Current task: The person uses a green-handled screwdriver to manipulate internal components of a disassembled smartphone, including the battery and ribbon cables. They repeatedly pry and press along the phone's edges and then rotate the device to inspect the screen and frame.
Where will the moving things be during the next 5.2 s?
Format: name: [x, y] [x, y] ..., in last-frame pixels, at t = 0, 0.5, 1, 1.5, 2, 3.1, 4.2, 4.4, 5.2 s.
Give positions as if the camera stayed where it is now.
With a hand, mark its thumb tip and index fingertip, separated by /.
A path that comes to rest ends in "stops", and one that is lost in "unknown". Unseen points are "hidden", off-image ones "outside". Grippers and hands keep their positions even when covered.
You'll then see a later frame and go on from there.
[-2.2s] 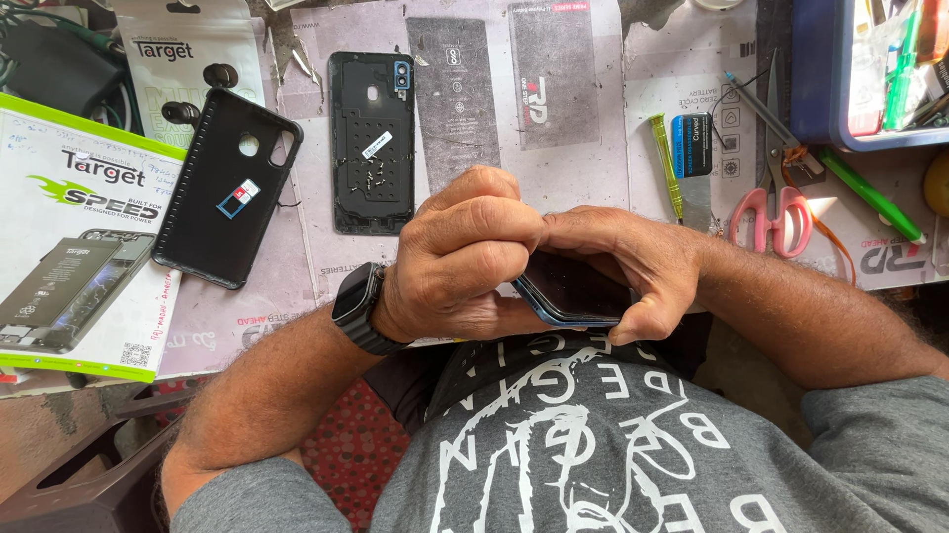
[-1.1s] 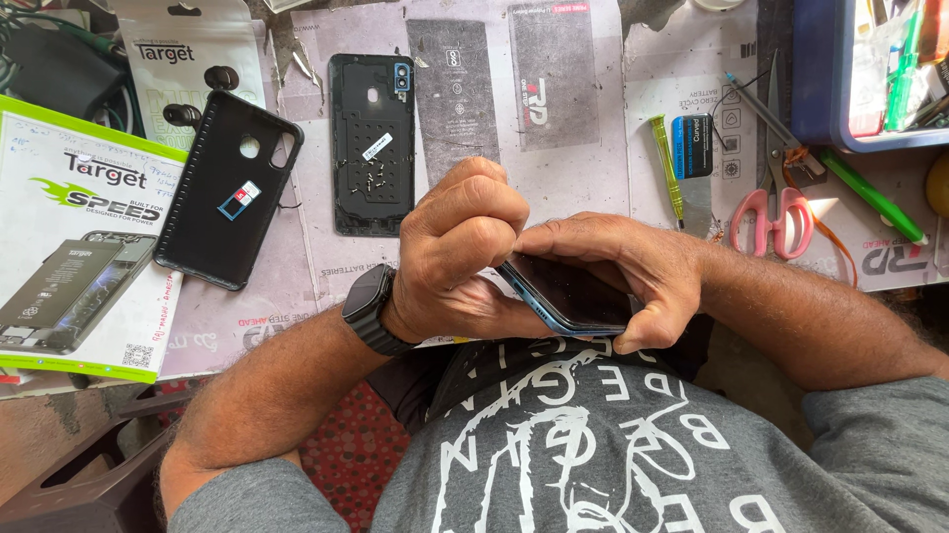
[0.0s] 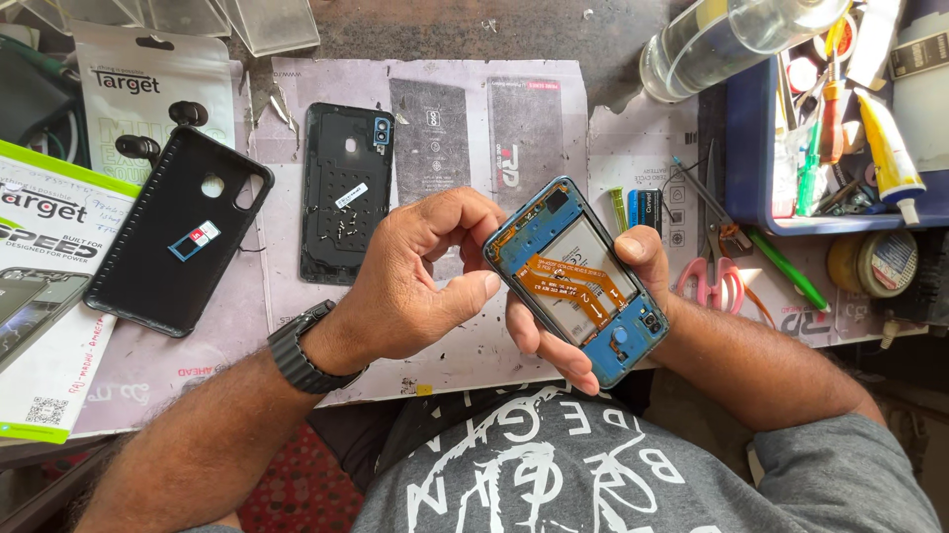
blue disassembled smartphone: [575, 281] [571, 280] [578, 280] [567, 280] [537, 289] [537, 300] [544, 290] [543, 292] [539, 297]
left hand: [491, 280]/[500, 250] [488, 271]/[493, 248] [497, 273]/[488, 252] [478, 255]/[487, 204] [479, 258]/[493, 209] [492, 267]/[468, 244] [526, 272]/[539, 262] [519, 272]/[532, 269] [524, 280]/[536, 279]
right hand: [629, 236]/[504, 280] [627, 235]/[503, 277] [625, 230]/[509, 275] [607, 237]/[490, 272] [580, 262]/[470, 283] [550, 277]/[464, 234] [529, 254]/[474, 215] [524, 258]/[473, 214] [516, 274]/[469, 218]

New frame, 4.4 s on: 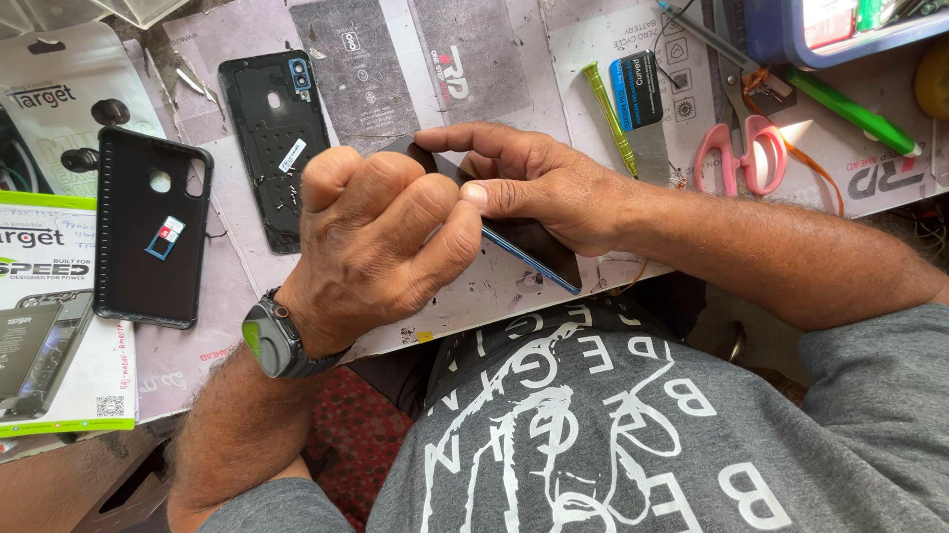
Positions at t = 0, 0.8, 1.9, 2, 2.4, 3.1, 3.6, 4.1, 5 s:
blue disassembled smartphone: [501, 227] [496, 234] [493, 238] [493, 238] [491, 239] [499, 242] [480, 226] [472, 218] [500, 238]
left hand: [459, 211]/[470, 207] [466, 221]/[477, 218] [470, 229]/[467, 226] [469, 229]/[466, 225] [465, 228]/[466, 225] [476, 228]/[456, 214] [437, 204]/[369, 177] [431, 199]/[382, 176] [477, 227]/[478, 230]
right hand: [468, 192]/[415, 145] [460, 213]/[412, 151] [459, 219]/[413, 152] [459, 219]/[413, 152] [458, 222]/[413, 152] [465, 209]/[404, 161] [480, 203]/[406, 149] [472, 201]/[411, 131] [474, 210]/[414, 144]

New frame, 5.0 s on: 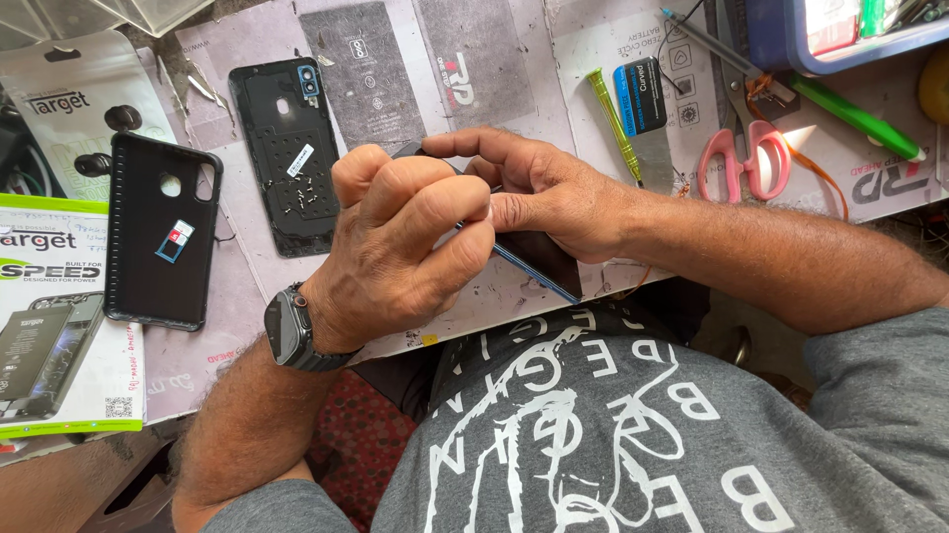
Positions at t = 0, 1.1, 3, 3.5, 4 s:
blue disassembled smartphone: [507, 240] [465, 191] hidden hidden hidden
left hand: [484, 229]/[485, 232] [413, 156]/[392, 138] unknown
right hand: [482, 212]/[424, 150] [468, 201]/[433, 132] outside outside outside

